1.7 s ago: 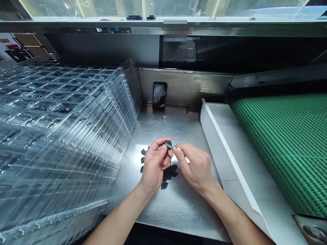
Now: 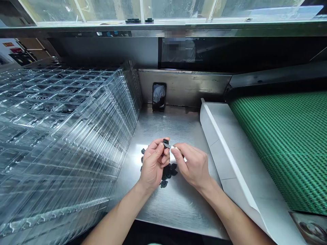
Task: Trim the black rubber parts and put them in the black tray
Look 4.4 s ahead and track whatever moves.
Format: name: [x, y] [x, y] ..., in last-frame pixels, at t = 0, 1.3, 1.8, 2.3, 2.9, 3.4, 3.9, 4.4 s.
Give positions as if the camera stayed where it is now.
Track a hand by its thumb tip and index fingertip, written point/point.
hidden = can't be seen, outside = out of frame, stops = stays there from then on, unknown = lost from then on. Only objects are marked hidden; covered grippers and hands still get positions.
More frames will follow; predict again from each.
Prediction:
small trimming knife with pale handle: [174, 148] [173, 156] hidden hidden [175, 146] [175, 148] [175, 148] [183, 149]
small black rubber part: [166, 143] [162, 140] [157, 143] [170, 145] [167, 143] [167, 144] [167, 145] [171, 146]
left hand: [164, 143]/[167, 140] [162, 140]/[164, 139] [155, 142]/[160, 139] [171, 145]/[178, 138] [167, 144]/[171, 136] [166, 144]/[170, 137] [166, 145]/[170, 138] [169, 147]/[174, 139]
right hand: [175, 148]/[174, 153] [170, 152]/[164, 147] unknown

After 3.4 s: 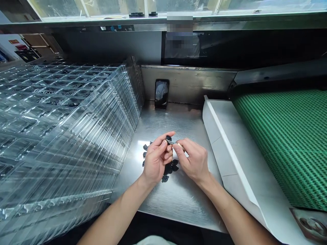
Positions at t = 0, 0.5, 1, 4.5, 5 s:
small trimming knife with pale handle: [177, 144] [177, 144] [185, 145] hidden hidden
small black rubber part: [169, 140] [169, 141] [173, 142] outside hidden
left hand: [169, 140]/[172, 133] [168, 141]/[173, 134] [171, 143]/[176, 136] [14, 97]/[23, 94] outside/[3, 79]

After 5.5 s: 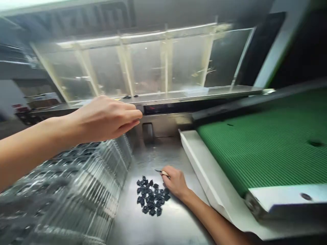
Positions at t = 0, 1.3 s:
left hand: [148, 123]/[144, 124] [227, 121]/[224, 121]
right hand: [165, 173]/[163, 176] [156, 188]/[160, 187]

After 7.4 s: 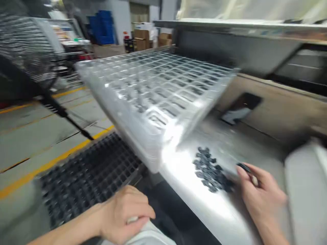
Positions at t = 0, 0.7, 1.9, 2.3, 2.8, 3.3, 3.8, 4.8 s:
small trimming knife with pale handle: hidden [277, 190] [283, 184] [283, 186] [277, 189] [288, 187] [281, 188] [284, 187]
left hand: [145, 211]/[155, 216] [286, 173]/[268, 176] [266, 173]/[267, 171] [263, 171]/[262, 170] [261, 171]/[263, 172] [263, 172]/[271, 170] [272, 171]/[270, 172] [270, 169]/[271, 170]

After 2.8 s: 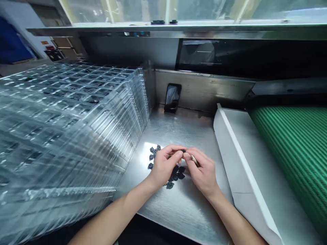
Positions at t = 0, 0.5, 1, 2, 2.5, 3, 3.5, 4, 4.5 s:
small trimming knife with pale handle: [195, 161] [200, 155] [196, 159] [199, 156] [196, 157] [192, 155] [189, 154] [191, 154] [187, 154]
right hand: [185, 154]/[182, 159] [187, 152]/[184, 158] [184, 153]/[182, 157] [186, 151]/[185, 159] [185, 151]/[183, 155] [193, 156]/[181, 152] [182, 149]/[181, 154] [188, 152]/[185, 158] [184, 154]/[184, 159]

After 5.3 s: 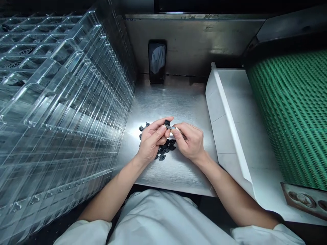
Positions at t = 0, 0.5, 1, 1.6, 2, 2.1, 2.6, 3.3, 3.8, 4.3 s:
small trimming knife with pale handle: [173, 129] [173, 127] [174, 125] [183, 128] [179, 137] [173, 140] [170, 141] [180, 140] [185, 133] [181, 140]
small black rubber part: [167, 124] [167, 124] [167, 125] [170, 126] [156, 131] [157, 130] [161, 129] [167, 130] [169, 129] [166, 129]
left hand: [167, 126]/[171, 118] [166, 126]/[171, 118] [166, 126]/[172, 119] [172, 129]/[178, 126] [156, 119]/[159, 121] [156, 119]/[158, 121] [161, 122]/[163, 127] [167, 126]/[169, 126] [168, 127]/[168, 123] [164, 122]/[169, 125]
right hand: [173, 129]/[173, 134] [174, 128]/[174, 133] [174, 128]/[174, 133] [173, 127]/[173, 130] [168, 133]/[167, 133] [165, 136]/[162, 134] [167, 135]/[161, 132] [172, 133]/[168, 131] [173, 130]/[170, 127] [170, 133]/[169, 133]

